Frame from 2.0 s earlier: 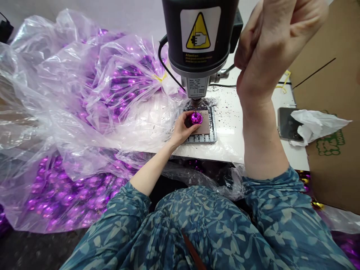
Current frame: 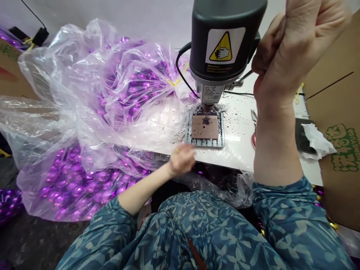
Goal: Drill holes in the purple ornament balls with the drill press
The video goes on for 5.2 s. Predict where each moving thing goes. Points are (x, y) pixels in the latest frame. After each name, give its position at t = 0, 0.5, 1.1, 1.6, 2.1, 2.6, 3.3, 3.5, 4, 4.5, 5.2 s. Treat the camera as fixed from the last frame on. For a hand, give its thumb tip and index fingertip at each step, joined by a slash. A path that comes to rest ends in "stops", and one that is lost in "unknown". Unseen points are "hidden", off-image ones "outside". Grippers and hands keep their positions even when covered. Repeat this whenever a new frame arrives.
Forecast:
drill press feed lever: (246, 76) (248, 73) (248, 73) (247, 75) (247, 76) (247, 77) (244, 88) (243, 89) (245, 84) (247, 74) (249, 72)
purple ornament ball: hidden hidden (175, 98) (187, 113) (197, 119) (204, 122) (206, 124) (206, 123) (206, 123) (215, 172) hidden
left hand: (194, 152)/(194, 150) (190, 91)/(193, 93) (182, 98)/(178, 95) (182, 105)/(186, 105) (198, 121)/(196, 110) (206, 127)/(201, 116) (209, 130)/(204, 117) (209, 130)/(204, 117) (209, 129)/(204, 118) (212, 175)/(221, 174) (181, 97)/(180, 94)
right hand: outside/(289, 30) outside/(291, 35) outside/(290, 34) outside/(290, 29) outside/(291, 25) outside/(290, 22) (289, 64)/(257, 101) (276, 78)/(261, 110) (290, 22)/(269, 76) (275, 4)/(291, 16) outside/(289, 19)

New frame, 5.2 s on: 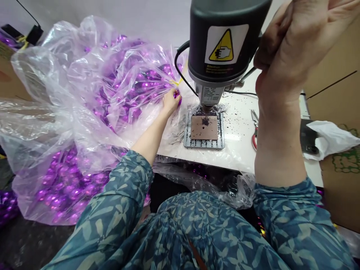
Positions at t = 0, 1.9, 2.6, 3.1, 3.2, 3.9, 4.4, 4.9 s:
drill press feed lever: (249, 73) (249, 74) (246, 90) (244, 92) (243, 92) (247, 78) (247, 76) (252, 71)
purple ornament ball: (177, 94) (204, 124) (204, 124) (205, 124) (205, 124) (209, 149) hidden hidden
left hand: (180, 97)/(179, 95) (208, 130)/(202, 119) (208, 130)/(202, 119) (208, 130)/(202, 119) (208, 130)/(202, 119) (211, 157)/(210, 148) (178, 124)/(185, 126) (186, 85)/(185, 83)
right hand: outside/(293, 17) outside/(296, 17) (285, 78)/(259, 104) (262, 96)/(257, 118) (257, 98)/(256, 119) outside/(292, 36) outside/(297, 38) unknown

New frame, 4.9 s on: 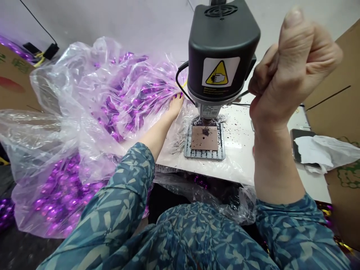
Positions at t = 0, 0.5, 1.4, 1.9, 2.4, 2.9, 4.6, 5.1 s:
drill press feed lever: (245, 93) (242, 95) (246, 97) (247, 99) (247, 103) (243, 108) (242, 94) (243, 92)
purple ornament ball: (178, 96) (167, 106) (197, 133) (202, 136) (204, 134) (204, 135) hidden hidden
left hand: (186, 96)/(186, 94) (165, 100)/(168, 100) (200, 137)/(197, 125) (204, 142)/(201, 130) (207, 142)/(201, 128) (207, 142)/(201, 129) (196, 159)/(199, 158) (163, 111)/(165, 108)
right hand: (308, 3)/(274, 73) (305, 10)/(280, 71) outside/(278, 63) outside/(275, 71) (303, 46)/(268, 76) (278, 98)/(260, 123) (296, 10)/(278, 62) outside/(275, 69)

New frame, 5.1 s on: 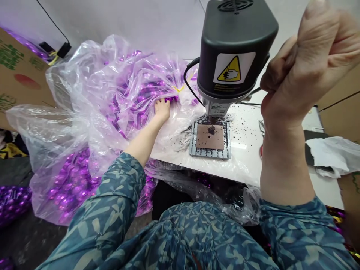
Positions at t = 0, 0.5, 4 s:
purple ornament ball: (165, 101) (187, 116) hidden
left hand: (169, 109)/(171, 107) (177, 106)/(188, 107) (229, 212)/(228, 210)
right hand: outside/(292, 66) outside/(303, 59) (197, 36)/(200, 61)

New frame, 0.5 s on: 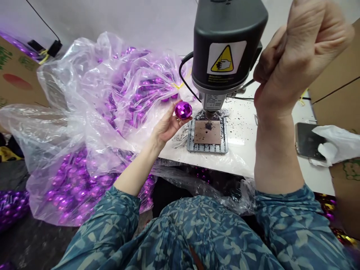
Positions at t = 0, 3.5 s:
left hand: (173, 101)/(184, 103) (227, 201)/(226, 200)
right hand: outside/(293, 47) (191, 27)/(195, 53)

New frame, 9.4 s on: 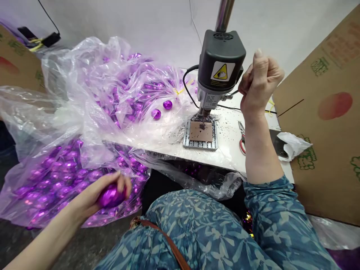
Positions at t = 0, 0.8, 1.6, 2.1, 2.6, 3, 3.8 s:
drill press feed lever: (236, 92) (236, 90) (236, 89) (236, 87) (233, 91) (231, 95) (232, 99)
purple ornament ball: (111, 196) (196, 126) (198, 125) (202, 127) stops
left hand: (122, 165)/(120, 179) (198, 127)/(193, 121) (200, 127)/(195, 121) (205, 133)/(202, 123) stops
right hand: (269, 45)/(254, 79) (267, 54)/(253, 79) (267, 29)/(258, 60) (250, 44)/(254, 62) (270, 69)/(242, 89) (252, 86)/(243, 114) (240, 107)/(240, 121)

